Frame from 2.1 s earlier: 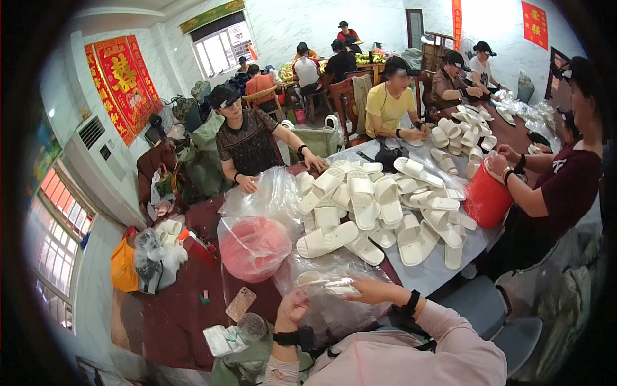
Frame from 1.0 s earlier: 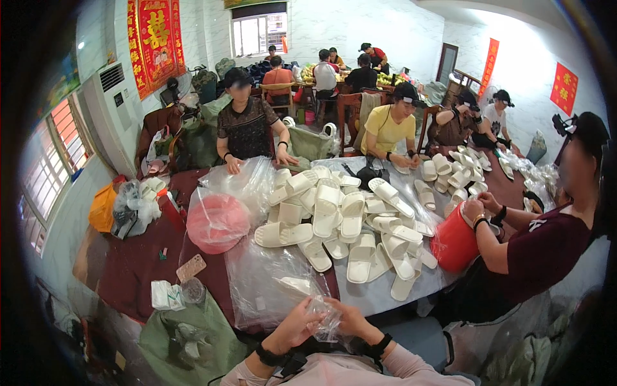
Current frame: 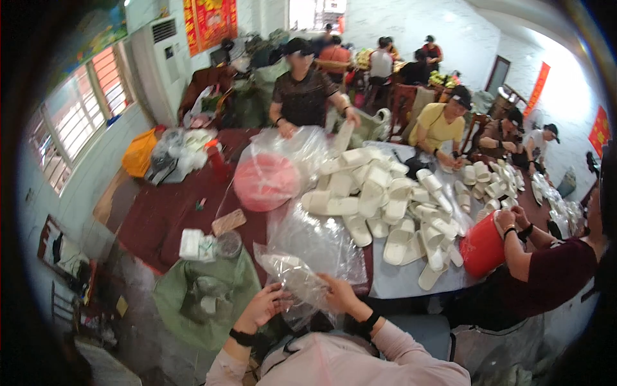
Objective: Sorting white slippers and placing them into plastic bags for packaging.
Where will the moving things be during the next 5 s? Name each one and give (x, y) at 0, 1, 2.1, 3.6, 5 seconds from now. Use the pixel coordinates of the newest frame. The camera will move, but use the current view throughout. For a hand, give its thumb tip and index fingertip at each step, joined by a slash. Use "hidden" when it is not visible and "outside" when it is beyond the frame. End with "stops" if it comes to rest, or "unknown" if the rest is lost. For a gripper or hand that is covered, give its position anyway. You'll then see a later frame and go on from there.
bagged pair of white slippers: (294, 278) (218, 288) hidden hidden hidden
green woven sack: (204, 297) (202, 305) (232, 286) (235, 283) (225, 258)
left hand: (279, 292)/(282, 285) (242, 342)/(230, 331) (254, 327)/(250, 323) (260, 328)/(259, 326) (293, 275)/(299, 267)
right hand: (326, 291)/(319, 275) (237, 291)/(234, 278) (317, 302)/(319, 299) (348, 293)/(347, 291) (330, 285)/(330, 274)

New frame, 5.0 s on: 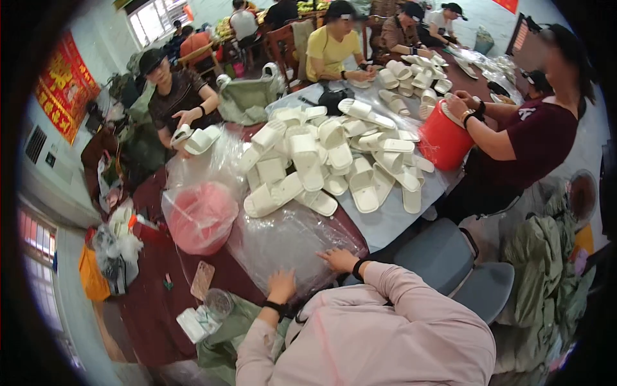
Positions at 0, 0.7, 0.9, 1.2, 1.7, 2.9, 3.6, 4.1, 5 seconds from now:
pair of white slippers: (307, 160) (307, 160) (307, 160) (307, 160) (304, 153) (287, 182) (296, 191) (282, 187) (301, 219)
left hand: (292, 284)/(291, 272) (302, 277)/(303, 261) (305, 273)/(303, 253) (301, 270)/(302, 256) (301, 274)/(302, 260) (306, 277)/(304, 258) (304, 274)/(306, 261) (308, 272)/(310, 259) (312, 277)/(309, 255)
right hand: (330, 266)/(321, 256) (330, 261)/(322, 257) (336, 260)/(326, 255) (333, 259)/(325, 256) (307, 195)/(318, 183) (295, 198)/(294, 197) (302, 208)/(304, 209) (287, 199)/(285, 199) (340, 214)/(333, 212)

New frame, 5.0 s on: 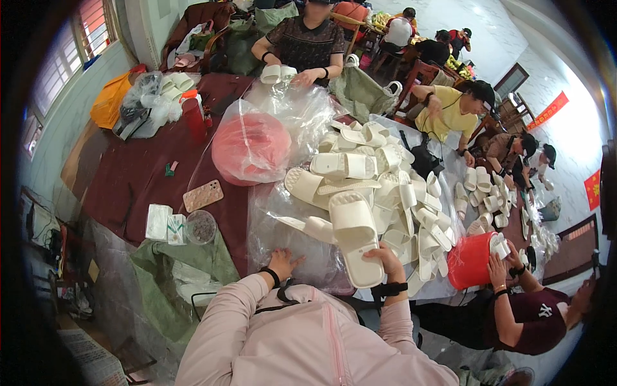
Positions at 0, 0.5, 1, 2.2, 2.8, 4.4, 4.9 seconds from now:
pair of white slippers: (345, 234) (353, 244) (333, 240) (321, 233) (317, 232) (326, 290) (343, 282)
left hand: (289, 275)/(303, 257) (287, 275)/(292, 262) (287, 275)/(298, 260) (288, 274)/(297, 260) (290, 273)/(300, 258) (301, 251)/(307, 242) (317, 255)/(323, 242)
right hand: (367, 253)/(361, 247) (376, 263)/(372, 257) (361, 252)/(360, 249) (327, 253)/(324, 243) (316, 248)/(322, 231) (345, 292)/(336, 284) (355, 290)/(351, 274)

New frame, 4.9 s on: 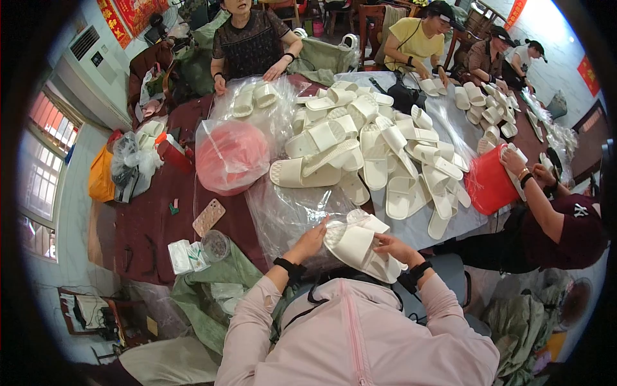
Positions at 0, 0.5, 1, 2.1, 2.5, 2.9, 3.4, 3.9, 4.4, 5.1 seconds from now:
pair of white slippers: (362, 247) (351, 234) (319, 229) (336, 217) (306, 240) (270, 250) (276, 243) (267, 268) (283, 287) (243, 295)
clear plastic bag: (299, 217) (309, 219) (310, 224) (329, 207) (299, 230) (275, 243) (283, 243) (269, 264) (283, 287) (233, 289)
green woven sack: (214, 299) (214, 299) (214, 299) (214, 299) (214, 299) (214, 299) (214, 299) (214, 299) (214, 299) (222, 310)
left hand: (325, 230)/(327, 215) (339, 234)/(341, 218) (350, 258)/(356, 242) (341, 255)/(339, 250) (308, 262)/(313, 255) (244, 257)/(252, 257) (230, 253)/(240, 259) (244, 267)/(252, 270) (281, 298)/(284, 307) (260, 326)/(244, 319)
right hand: (374, 252)/(367, 236) (349, 253)/(346, 237) (334, 258)/(327, 244) (341, 237)/(346, 220) (313, 248)/(308, 234) (314, 271)/(306, 241) (320, 240)/(316, 239) (303, 277)/(297, 239) (306, 279)/(289, 263) (256, 284)/(251, 274)

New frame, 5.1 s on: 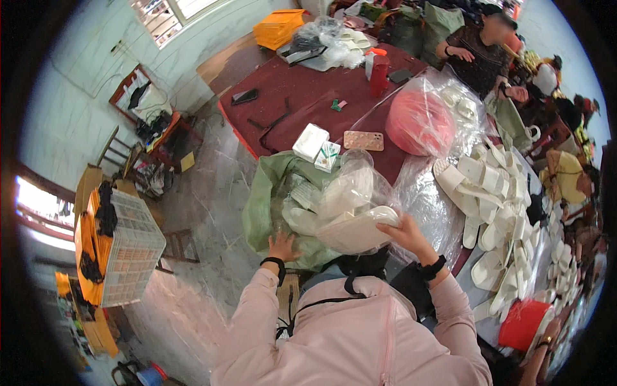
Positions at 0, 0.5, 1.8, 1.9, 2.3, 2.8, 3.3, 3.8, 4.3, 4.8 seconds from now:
pair of white slippers: (355, 222) (307, 206) hidden hidden hidden hidden hidden hidden hidden hidden
clear plastic bag: (353, 210) (306, 198) hidden hidden hidden hidden hidden hidden hidden hidden
green woven sack: (287, 212) (299, 214) (332, 194) (332, 194) (332, 194) hidden hidden hidden hidden hidden
left hand: (299, 253)/(291, 235) (280, 262)/(284, 256) (412, 280)/(415, 280) (433, 282)/(434, 283) (471, 301)/(469, 307) (460, 275)/(454, 279) (434, 275)/(433, 278) (407, 236)/(413, 240) unknown
right hand: (381, 225)/(379, 214) (318, 217)/(319, 201) (416, 262)/(416, 251) (429, 259)/(429, 250) (455, 240)/(455, 231) (468, 259)/(475, 251) (442, 264)/(446, 256) (426, 272)/(431, 265) (438, 254)/(441, 246) (443, 257)/(445, 251)

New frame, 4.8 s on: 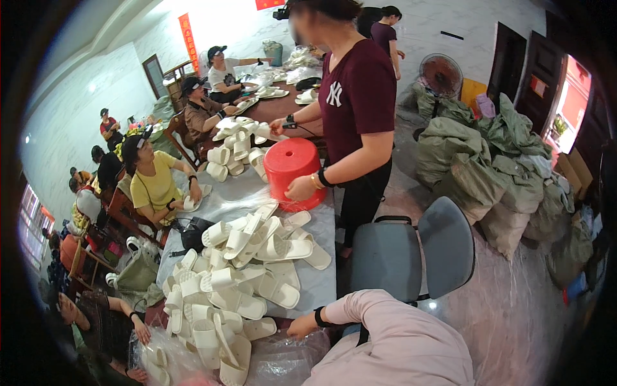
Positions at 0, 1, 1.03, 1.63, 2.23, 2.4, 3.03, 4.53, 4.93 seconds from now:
pair of white slippers: hidden hidden hidden hidden hidden hidden hidden (226, 299) (212, 320)
right hand: (299, 338)/(293, 337) (314, 338)/(303, 333) (315, 338)/(304, 333) (319, 338)/(306, 332) (321, 337)/(309, 334) (321, 337)/(309, 334) (327, 337)/(310, 334) (222, 296)/(224, 298) (222, 307)/(221, 311)

